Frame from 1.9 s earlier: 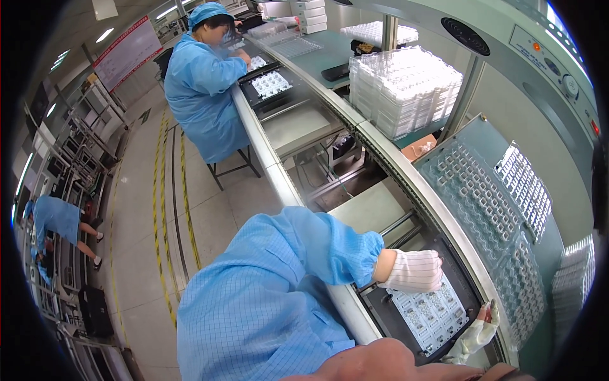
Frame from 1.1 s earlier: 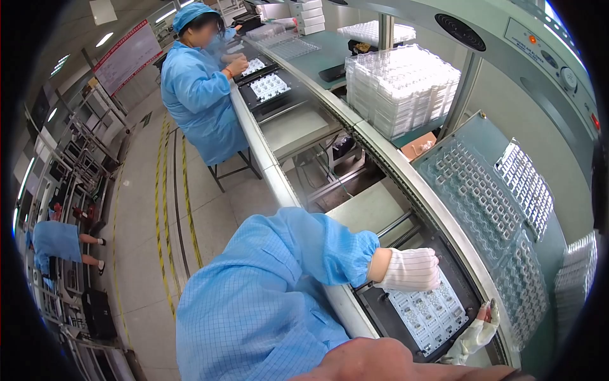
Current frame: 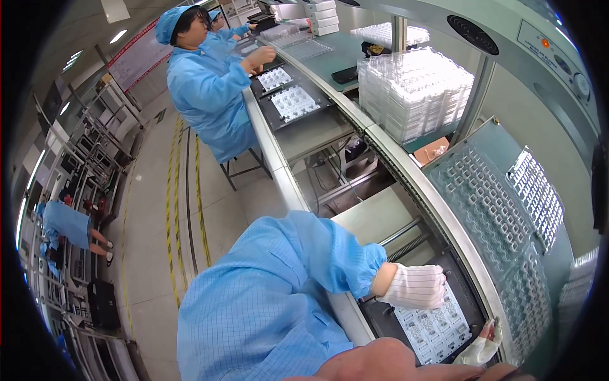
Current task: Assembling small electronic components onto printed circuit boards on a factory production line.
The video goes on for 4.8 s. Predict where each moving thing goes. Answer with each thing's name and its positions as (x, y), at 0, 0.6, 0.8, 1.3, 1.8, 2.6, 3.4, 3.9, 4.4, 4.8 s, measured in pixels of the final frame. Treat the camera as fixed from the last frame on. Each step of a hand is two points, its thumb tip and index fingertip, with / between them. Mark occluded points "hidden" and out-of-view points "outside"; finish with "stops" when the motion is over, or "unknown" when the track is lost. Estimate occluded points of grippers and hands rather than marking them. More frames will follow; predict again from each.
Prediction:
right hand: (490, 320)/(490, 321) (492, 324)/(493, 322) (491, 324)/(495, 323) (490, 320)/(492, 322) (491, 320)/(495, 320) (491, 321)/(496, 319) (492, 326)/(498, 321) (493, 326)/(501, 320) stops

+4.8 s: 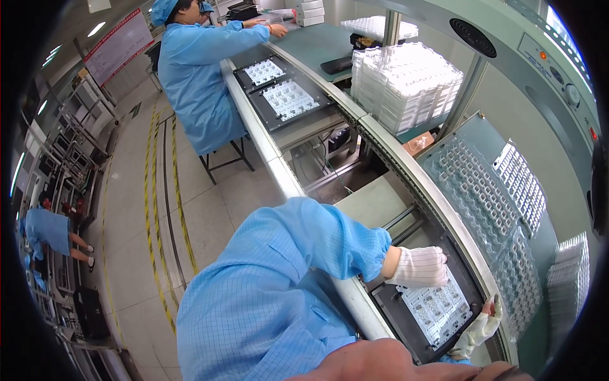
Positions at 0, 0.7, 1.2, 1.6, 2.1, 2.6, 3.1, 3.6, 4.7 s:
left hand: (432, 281)/(429, 275) (435, 280)/(432, 275) (425, 276)/(433, 277) (423, 277)/(442, 281) (419, 264)/(437, 268) (419, 259)/(436, 263) (450, 184)/(459, 184) (446, 206)/(460, 207) (408, 276)/(424, 276)
right hand: (490, 304)/(497, 298) (492, 300)/(497, 296) (474, 313)/(484, 300) (456, 332)/(466, 312) (455, 323)/(461, 305) (451, 327)/(450, 309) (454, 332)/(461, 310) (516, 283)/(522, 272) (473, 311)/(486, 307)

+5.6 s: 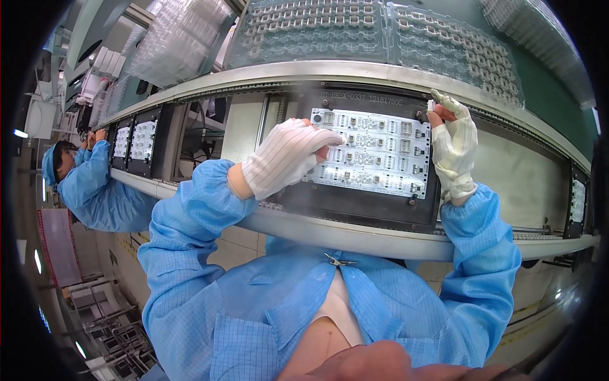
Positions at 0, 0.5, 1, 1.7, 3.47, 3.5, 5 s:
small metal connector: (430, 106) (437, 108) (453, 112) (461, 106) (454, 117) (454, 119) hidden
left hand: (319, 155)/(339, 140) (328, 154)/(352, 145) (352, 157)/(370, 142) (376, 148)/(379, 141) (339, 165)/(357, 148) (340, 165)/(356, 146) (348, 162)/(363, 146)
right hand: (431, 116)/(439, 99) (436, 115)/(445, 100) (454, 117)/(461, 105) (465, 114)/(467, 101) (456, 128)/(465, 106) (457, 131)/(465, 108) (446, 178)/(433, 146)

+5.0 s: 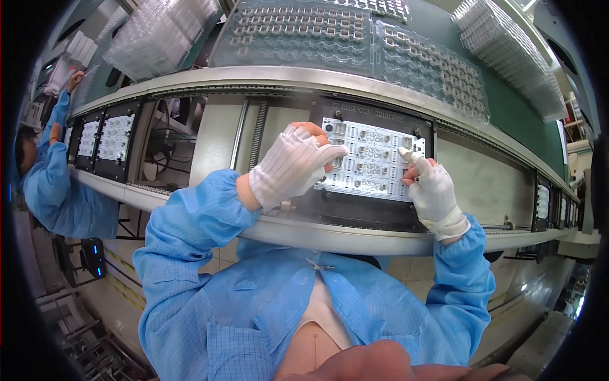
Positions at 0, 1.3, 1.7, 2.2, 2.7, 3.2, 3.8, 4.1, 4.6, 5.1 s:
left hand: (325, 167)/(342, 152) (310, 166)/(339, 154) (312, 163)/(336, 149) (320, 160)/(348, 149) (354, 164)/(356, 154) (356, 154)/(360, 146) (228, 56)/(242, 43) (220, 57)/(236, 39) (264, 147)/(284, 125) (275, 173)/(291, 158)
right hand: (411, 182)/(402, 155) (395, 162)/(394, 129) (397, 161)/(396, 129) (393, 166)/(393, 136) (410, 159)/(412, 130) (447, 148)/(451, 124) (409, 145)/(406, 117) (437, 90)/(437, 65) (443, 88)/(439, 67) (397, 126)/(399, 100)

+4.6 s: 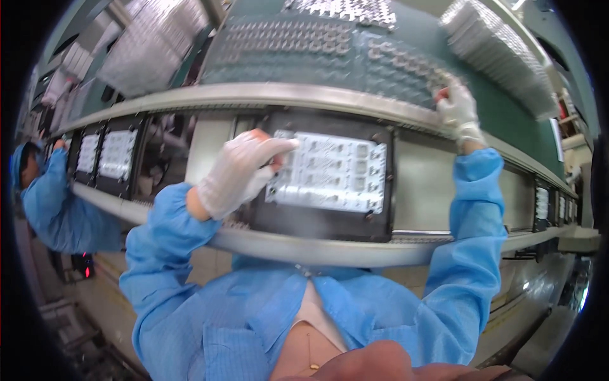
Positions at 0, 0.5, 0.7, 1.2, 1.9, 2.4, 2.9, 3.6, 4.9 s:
small metal connector: hidden (393, 133) (391, 131) (379, 139) hidden hidden hidden hidden hidden
left hand: (271, 167)/(290, 145) (282, 192)/(297, 177) (280, 191)/(296, 176) (278, 189)/(302, 178) (292, 159)/(299, 148) (278, 176)/(287, 169) (292, 157)/(312, 144) (315, 166)/(330, 156) (284, 165)/(311, 159)
right hand: (443, 96)/(437, 74) (400, 138)/(400, 112) (398, 138)/(399, 114) (384, 144)/(387, 121) (381, 200)/(360, 173) (383, 202)/(357, 175) (392, 178)/(376, 157) (375, 165)/(366, 150) (400, 171)/(394, 147)

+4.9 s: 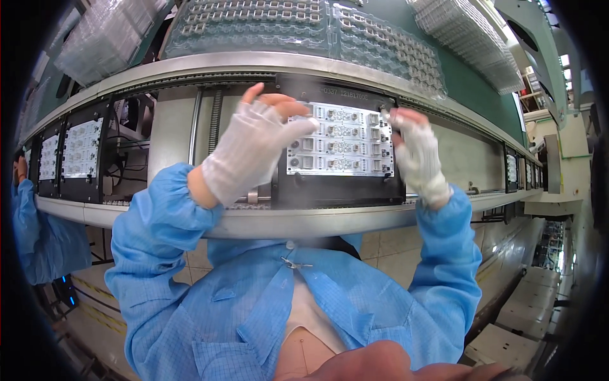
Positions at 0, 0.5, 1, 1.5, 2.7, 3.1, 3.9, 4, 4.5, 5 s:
black carrier with white circuit board panel: (340, 140) (340, 140) (340, 140) (343, 141) (374, 140) (387, 147) (444, 160) (457, 167) (464, 172) (464, 172)
left hand: (278, 136)/(310, 126) (259, 124)/(287, 113) (255, 129)/(279, 107) (271, 143)/(291, 117) (303, 144)/(303, 128) (324, 142)/(324, 135) (322, 156)/(337, 129) (347, 160)/(365, 133) (171, 143)/(172, 127) (113, 179)/(102, 147)
right hand: (390, 138)/(385, 115) (372, 78)/(356, 50) (376, 100)/(355, 70) (382, 103)/(365, 62) (348, 56)/(319, 28) (427, 143)/(437, 116) (438, 150)/(445, 123) (421, 164)/(420, 142) (377, 165)/(374, 155) (391, 125)/(384, 112)

